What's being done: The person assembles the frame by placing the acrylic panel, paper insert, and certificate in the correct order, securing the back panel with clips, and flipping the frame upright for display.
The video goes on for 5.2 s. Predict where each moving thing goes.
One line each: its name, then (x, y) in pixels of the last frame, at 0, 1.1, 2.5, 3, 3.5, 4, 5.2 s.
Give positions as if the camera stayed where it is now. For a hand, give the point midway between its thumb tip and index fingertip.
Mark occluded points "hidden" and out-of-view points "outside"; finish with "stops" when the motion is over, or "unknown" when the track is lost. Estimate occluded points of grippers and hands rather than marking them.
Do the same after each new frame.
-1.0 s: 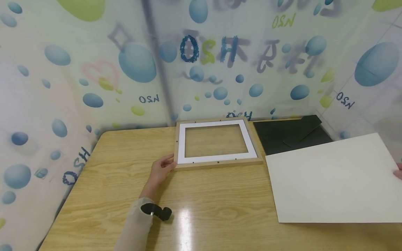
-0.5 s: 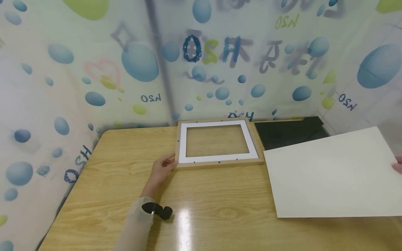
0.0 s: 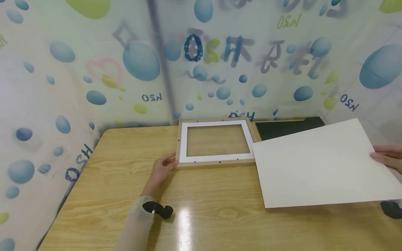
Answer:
white paper sheet: (320, 166) (280, 152) (235, 137) (223, 133) (218, 135) (218, 139) (216, 141)
right hand: (366, 151) (315, 140) (267, 126) (254, 123) (248, 126) (248, 128) (245, 134)

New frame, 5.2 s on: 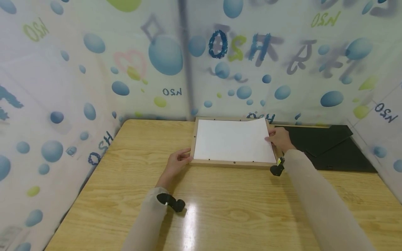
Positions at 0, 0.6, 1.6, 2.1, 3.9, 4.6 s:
right hand: (263, 136) (264, 136) (286, 136) (314, 142) unknown

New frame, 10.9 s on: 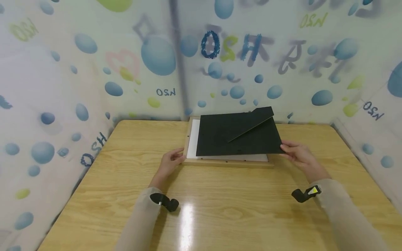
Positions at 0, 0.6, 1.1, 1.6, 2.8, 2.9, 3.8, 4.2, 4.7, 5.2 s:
black back panel with stand: (238, 133) (231, 134) (228, 136) (227, 136) (226, 137) stops
right hand: (278, 144) (269, 144) (265, 144) (263, 143) (262, 145) (261, 146) (259, 148) (259, 149) (258, 149) (262, 146)

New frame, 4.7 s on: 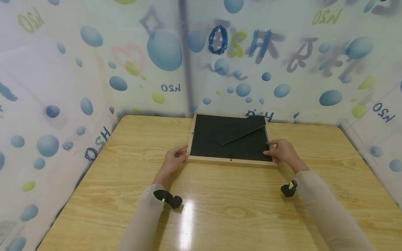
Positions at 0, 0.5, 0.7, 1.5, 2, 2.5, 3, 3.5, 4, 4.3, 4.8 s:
black back panel with stand: (231, 137) (230, 137) (230, 137) (232, 141) (233, 151) (234, 165) (234, 177) stops
wooden picture frame: (231, 139) (231, 139) (231, 139) (233, 143) (233, 153) (235, 167) (236, 179) stops
left hand: (185, 150) (185, 150) (185, 150) (185, 154) (184, 168) (182, 183) (179, 197) (193, 200) (204, 208) stops
right hand: (263, 148) (268, 145) (268, 145) (271, 149) (274, 159) (280, 174) (283, 188) (268, 193) (256, 212) stops

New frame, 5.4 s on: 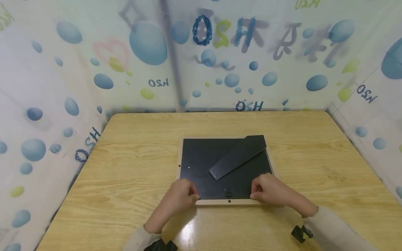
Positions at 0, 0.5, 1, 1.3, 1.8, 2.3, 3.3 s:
left hand: (194, 198) (194, 198) (194, 197) (194, 197) (194, 197) (193, 194) (213, 171)
right hand: (248, 197) (249, 196) (249, 195) (249, 195) (249, 194) (251, 192) (262, 154)

